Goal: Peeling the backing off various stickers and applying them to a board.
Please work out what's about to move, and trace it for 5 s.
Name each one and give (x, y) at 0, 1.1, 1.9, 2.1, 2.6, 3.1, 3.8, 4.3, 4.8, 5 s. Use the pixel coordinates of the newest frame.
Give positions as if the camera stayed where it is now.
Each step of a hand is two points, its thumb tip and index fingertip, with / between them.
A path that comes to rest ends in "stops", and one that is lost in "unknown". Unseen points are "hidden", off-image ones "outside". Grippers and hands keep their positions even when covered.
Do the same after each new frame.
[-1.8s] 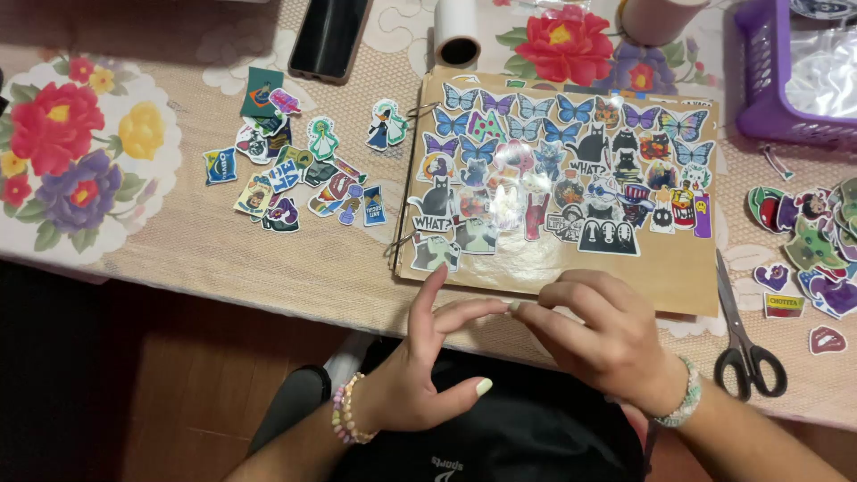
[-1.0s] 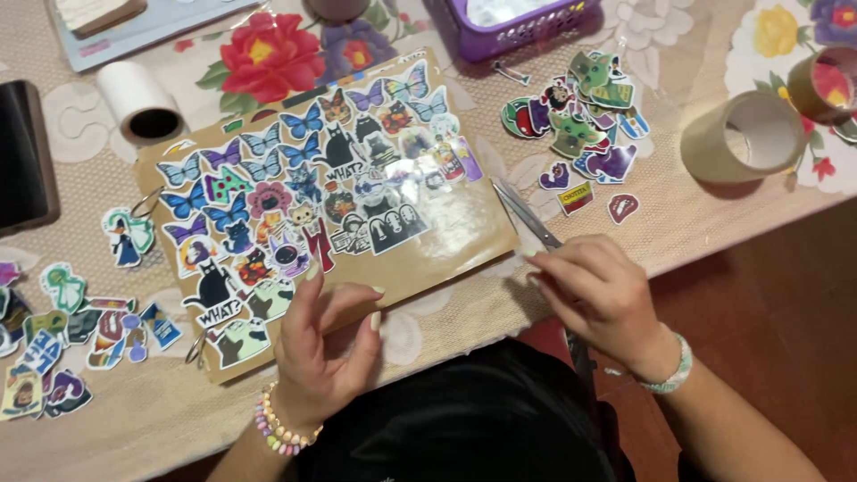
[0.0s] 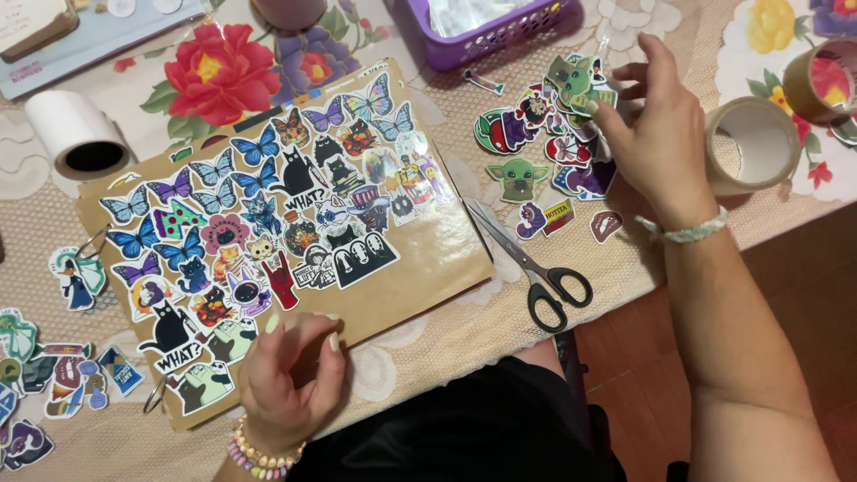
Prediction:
large purple cat sticker: hidden hidden hidden (530, 117) (541, 96) (307, 398) outside outside outside (215, 431)
left hand: (333, 339)/(276, 324) (328, 347)/(266, 335) (325, 349)/(252, 340) (325, 348)/(257, 339) (309, 352)/(219, 353) (172, 469)/outside outside outside outside (259, 438)/(183, 469)
right hand: (594, 103)/(636, 40) (579, 88)/outside (573, 97)/(565, 31) (504, 144)/(506, 55) (540, 96)/(534, 45) (358, 367)/(373, 331) outside outside (340, 480)/(314, 462) (297, 375)/(298, 346)

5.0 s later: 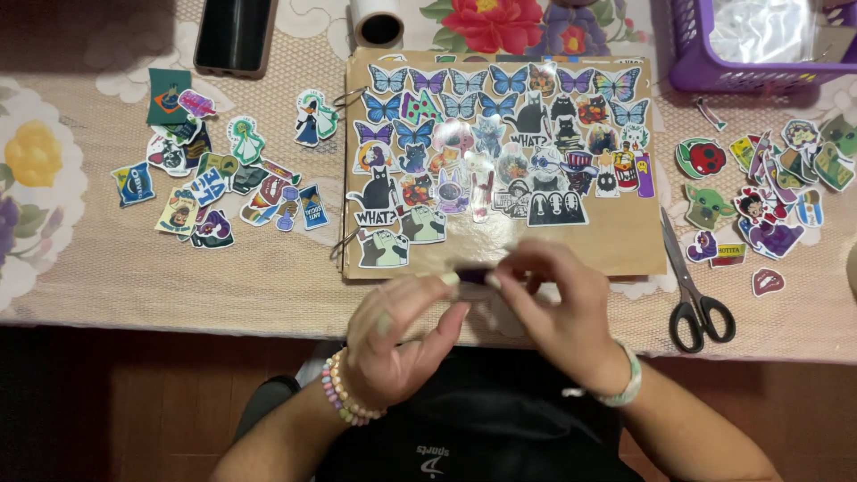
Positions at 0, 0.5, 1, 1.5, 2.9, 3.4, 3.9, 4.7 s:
large purple cat sticker: (473, 278) (464, 229) (458, 225) (456, 227) (469, 231) stops
left hand: (465, 310)/(428, 298) (466, 293)/(423, 234) (470, 298)/(442, 237) (445, 325)/(428, 222) (486, 296)/(481, 217) (564, 307)/(571, 339) (582, 349)/(582, 313) (564, 308)/(575, 301)
right hand: (493, 279)/(513, 254) (481, 235)/(488, 218) (476, 233)/(485, 211) (485, 249)/(479, 238) (593, 249)/(586, 256) (593, 292)/(574, 284) (593, 300)/(586, 292) (630, 342)/(609, 320)

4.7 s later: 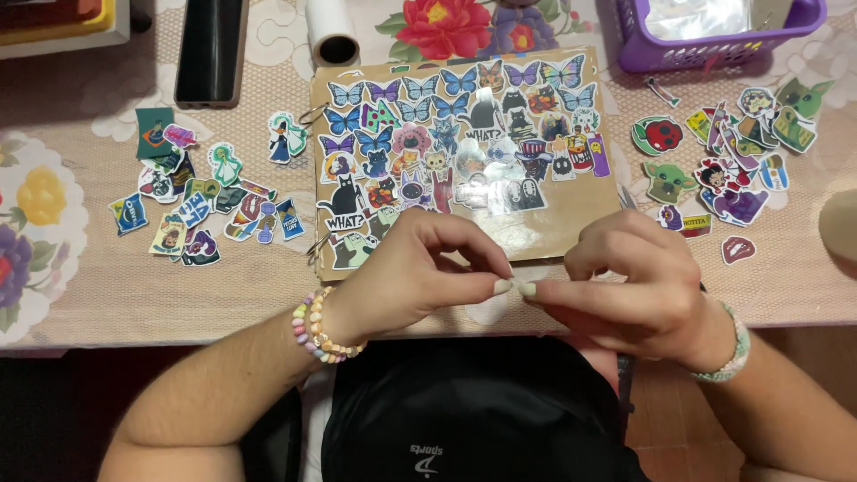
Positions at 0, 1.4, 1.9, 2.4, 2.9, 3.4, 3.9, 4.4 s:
black-handled scissors: (627, 201) (627, 201) (659, 254) (696, 293) (651, 325) (649, 314) (651, 312) (665, 334)
left hand: (502, 284)/(509, 276) (532, 267)/(541, 247) (549, 263)/(558, 251) (586, 275)/(590, 267) (621, 280)/(628, 269) (610, 277)/(612, 265) (598, 261)/(611, 251) (607, 285)/(616, 223)
right hand: (555, 307)/(537, 289) (580, 281)/(558, 268) (662, 287)/(676, 250) (681, 330)/(701, 278) (592, 365)/(628, 334) (583, 334)/(609, 312) (588, 350)/(602, 332) (662, 395)/(605, 381)

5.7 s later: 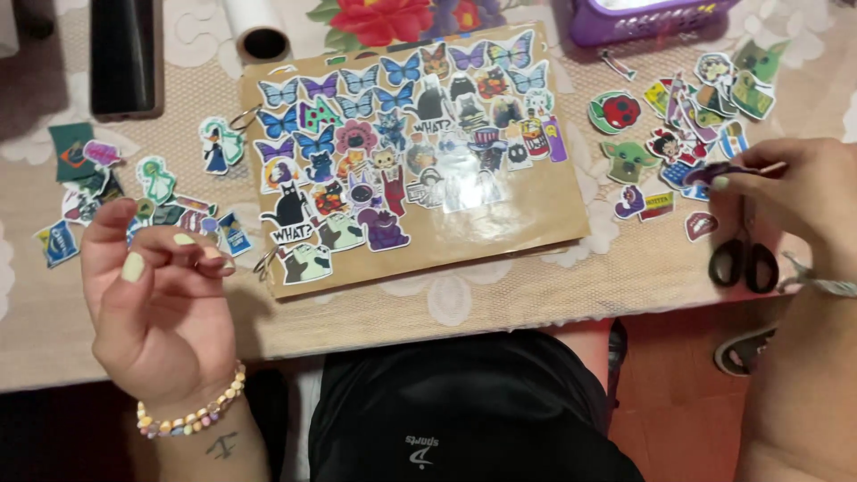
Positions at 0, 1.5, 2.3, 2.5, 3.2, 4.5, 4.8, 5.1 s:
large purple cat sticker: (723, 173) hidden (714, 190) stops
left hand: (142, 271)/(125, 213) (249, 282)/(215, 229) (253, 282)/(221, 230) (250, 280)/(216, 231) (306, 245)/(282, 183) (43, 175)/(51, 129) (33, 164)/(11, 110) (48, 161)/(21, 109)
right hand: (721, 181)/(734, 173) (659, 223)/(663, 191) (704, 186)/(718, 184) (753, 126)/(756, 118) (800, 82)/(816, 61) (178, 282)/(153, 249) (180, 200)/(200, 188) (256, 249)/(109, 227)

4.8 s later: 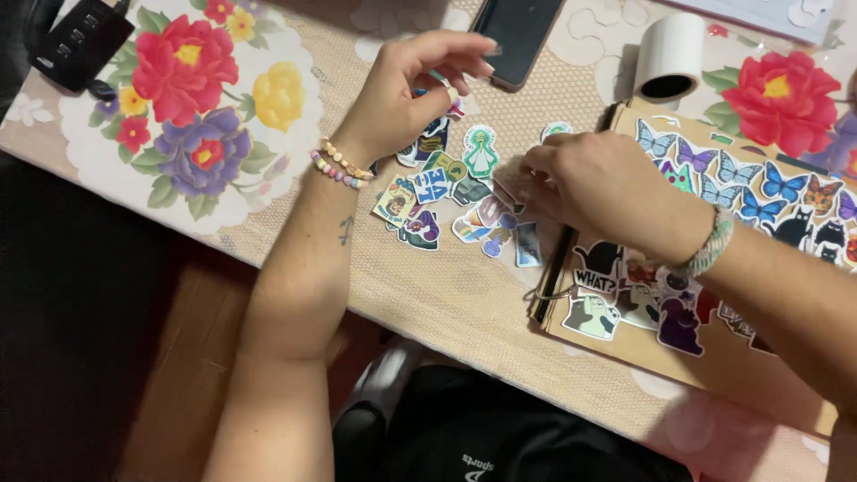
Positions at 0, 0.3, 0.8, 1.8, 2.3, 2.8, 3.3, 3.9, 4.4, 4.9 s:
small purple cat sticker: (420, 228) (420, 228) (437, 229) (480, 234) (745, 415) (840, 476) (782, 438) (667, 390) (641, 326) (625, 327)
blue and white lettering sticker: (431, 185) (429, 182) (517, 149) stops
left hand: (445, 93)/(490, 46) (446, 93)/(485, 44) (446, 94)/(483, 51) (436, 85)/(470, 34) (728, 425)/(758, 407) outside (777, 444)/(841, 453) (661, 398)/(618, 262) (619, 406)/(632, 374) (618, 410)/(639, 368)
right hand: (518, 187)/(539, 184) (529, 259)/(437, 173) (444, 268)/(409, 220) (481, 233)/(476, 225) outside/(823, 433) outside outside/(837, 467) (706, 402)/(706, 377) (664, 323)/(670, 289) (640, 326)/(652, 285)

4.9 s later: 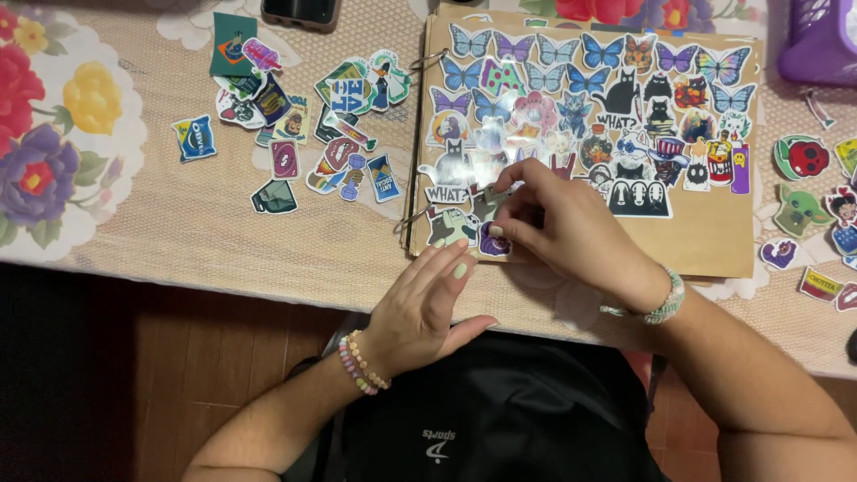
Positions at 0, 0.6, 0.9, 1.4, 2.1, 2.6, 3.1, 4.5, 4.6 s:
small purple cat sticker: (778, 253) (778, 253) (778, 253) (778, 253) (778, 253) (791, 270) (642, 327) (546, 328) (547, 307)
left hand: (494, 317)/(468, 265) (499, 317)/(475, 259) (507, 333)/(492, 274) (515, 339)/(576, 251) (623, 300)/(641, 202) (615, 345)/(624, 323) (624, 341)/(645, 329) (542, 345)/(542, 334) (546, 319)/(526, 299)
right hand: (498, 233)/(496, 190) (503, 232)/(508, 205) (619, 228)/(627, 222) (653, 328)/(638, 310) (806, 307)/(814, 287) (791, 282)/(844, 228) (679, 355)/(707, 355) (578, 346)/(571, 332) (572, 311)/(567, 304)

